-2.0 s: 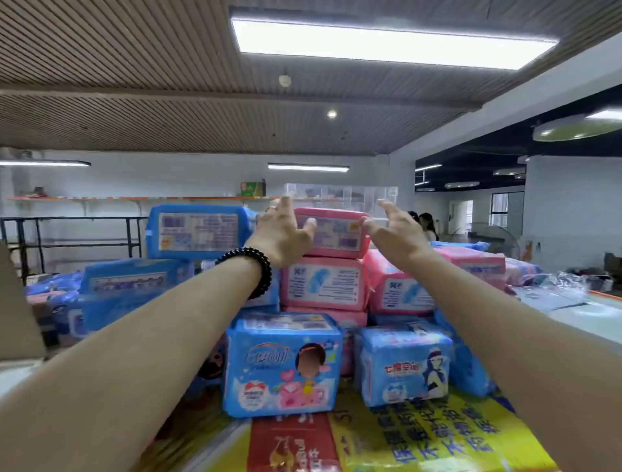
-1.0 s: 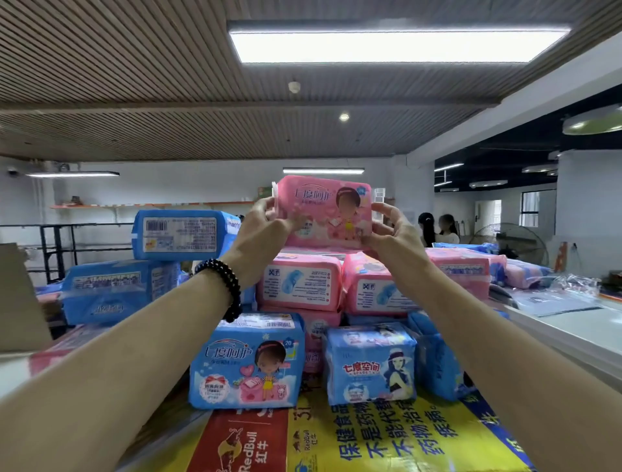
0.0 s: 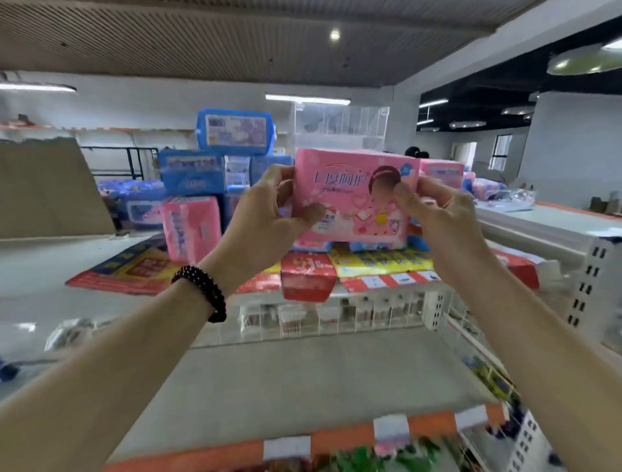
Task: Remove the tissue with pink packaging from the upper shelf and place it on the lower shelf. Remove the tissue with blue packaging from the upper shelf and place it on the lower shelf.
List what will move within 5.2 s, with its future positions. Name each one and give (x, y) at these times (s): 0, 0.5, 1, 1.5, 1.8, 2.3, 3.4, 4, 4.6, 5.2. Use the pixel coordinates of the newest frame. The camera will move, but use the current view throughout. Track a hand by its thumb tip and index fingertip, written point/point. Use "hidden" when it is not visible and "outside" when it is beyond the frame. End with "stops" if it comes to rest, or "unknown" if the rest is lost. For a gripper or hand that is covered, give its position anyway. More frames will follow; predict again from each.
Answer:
pink tissue pack with cartoon girl: (355, 197) (365, 378) (317, 396) (267, 381) (235, 363) (237, 351) (182, 343) stops
left hand: (321, 212)/(309, 180) (338, 398)/(317, 360) (293, 404)/(288, 408) (243, 388)/(243, 376) (214, 370)/(215, 361) (219, 363)/(220, 354) (164, 354)/(162, 347) (165, 372)/(152, 355) (224, 407)/(208, 357) (298, 343)/(279, 279)
right hand: (392, 181)/(385, 182) (410, 368)/(397, 362) (346, 377)/(342, 381) (292, 370)/(290, 366) (256, 355)/(258, 349) (257, 346)/(260, 337) (202, 343)/(214, 333) (194, 361)/(214, 330) (227, 417)/(235, 354) (334, 367)/(346, 276)

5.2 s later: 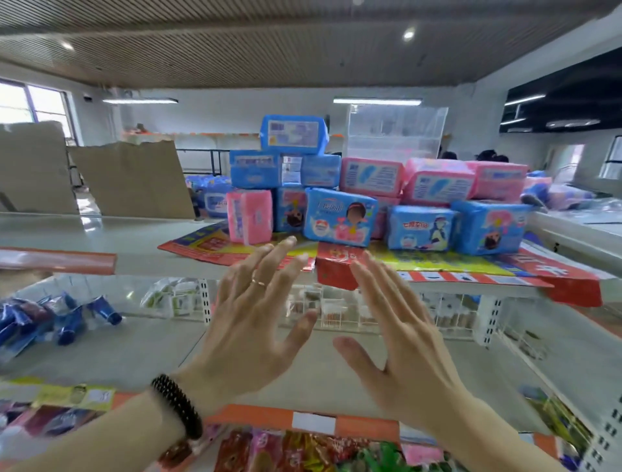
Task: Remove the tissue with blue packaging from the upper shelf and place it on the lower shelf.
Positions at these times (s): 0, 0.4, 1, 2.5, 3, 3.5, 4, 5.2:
blue tissue pack with cartoon girl: (339, 217) (339, 217) (339, 217) (357, 252) (339, 361) (270, 346) (273, 328) (273, 315)
left hand: (313, 312)/(305, 259) (328, 242)/(322, 198) (325, 228)/(323, 185) (333, 272)/(296, 206) (322, 397)/(298, 321) (258, 354)/(243, 320) (263, 338)/(255, 326) (261, 332)/(256, 337)
right hand: (337, 333)/(357, 259) (339, 236)/(365, 188) (352, 224)/(372, 186) (386, 261)/(423, 216) (369, 388)/(400, 350) (308, 359)/(310, 341) (302, 332)/(303, 323) (294, 330)/(305, 322)

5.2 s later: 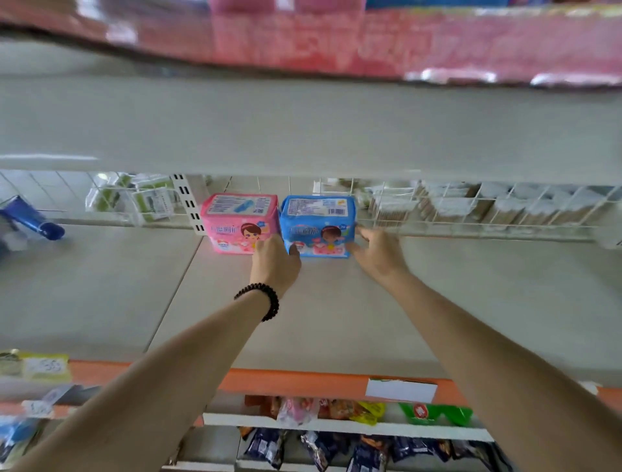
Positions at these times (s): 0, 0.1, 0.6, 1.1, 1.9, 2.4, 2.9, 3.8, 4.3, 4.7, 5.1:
left hand: (290, 246)/(284, 253) (296, 257)/(291, 254) (361, 333)/(333, 269) unknown
right hand: (345, 243)/(356, 227) (350, 254)/(372, 224) (419, 333)/(426, 231) unknown

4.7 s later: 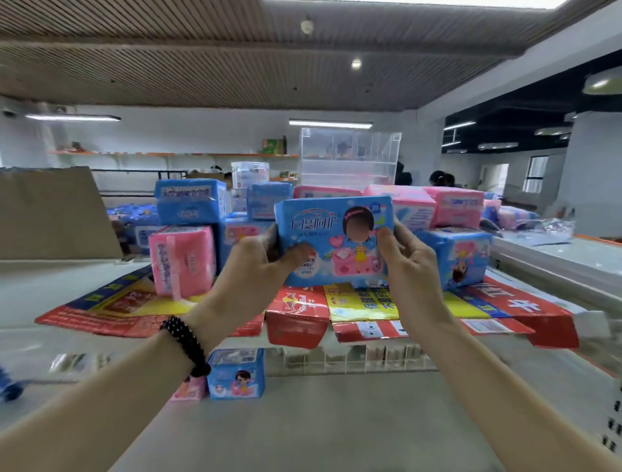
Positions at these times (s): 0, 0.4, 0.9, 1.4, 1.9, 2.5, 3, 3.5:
blue tissue pack with cartoon girl: (335, 240) (325, 257) (319, 388) (306, 445) (254, 447) (214, 422) (226, 395) (232, 394)
left hand: (308, 247)/(313, 233) (288, 245)/(306, 252) (317, 416)/(297, 382) (296, 457)/(283, 443) (237, 447)/(233, 465) (201, 424)/(203, 416) (206, 414)/(211, 385) (209, 417)/(212, 383)
right hand: (379, 227)/(367, 214) (370, 244)/(357, 222) (363, 369)/(352, 355) (332, 432)/(331, 428) (277, 437)/(280, 455) (240, 415)/(240, 422) (249, 400)/(254, 382) (247, 405)/(257, 387)

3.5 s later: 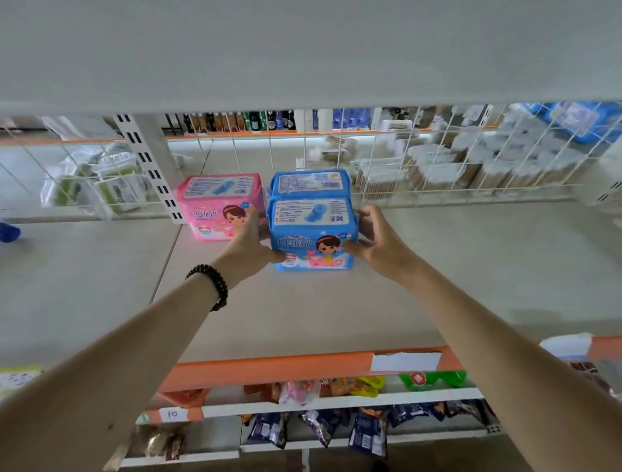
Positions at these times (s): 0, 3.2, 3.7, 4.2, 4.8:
blue tissue pack with cartoon girl: (313, 233) hidden (331, 235) stops

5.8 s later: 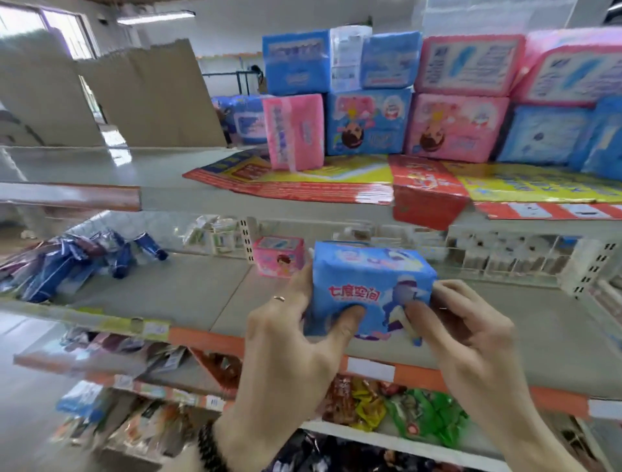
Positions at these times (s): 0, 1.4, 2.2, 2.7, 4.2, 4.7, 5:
light blue tissue pack with red lettering: (370, 291) (331, 341) (413, 362) (406, 374) (400, 312) (407, 273) (404, 268)
left hand: (366, 310)/(346, 268) (319, 329)/(318, 336) (393, 347)/(388, 359) (387, 362)/(379, 377) (391, 322)/(383, 309) (392, 284)/(383, 268) (388, 280)/(376, 262)
right hand: (408, 303)/(400, 291) (359, 330)/(354, 344) (438, 347)/(433, 365) (420, 355)/(423, 372) (416, 313)/(415, 319) (416, 278)/(418, 282) (414, 274)/(417, 275)

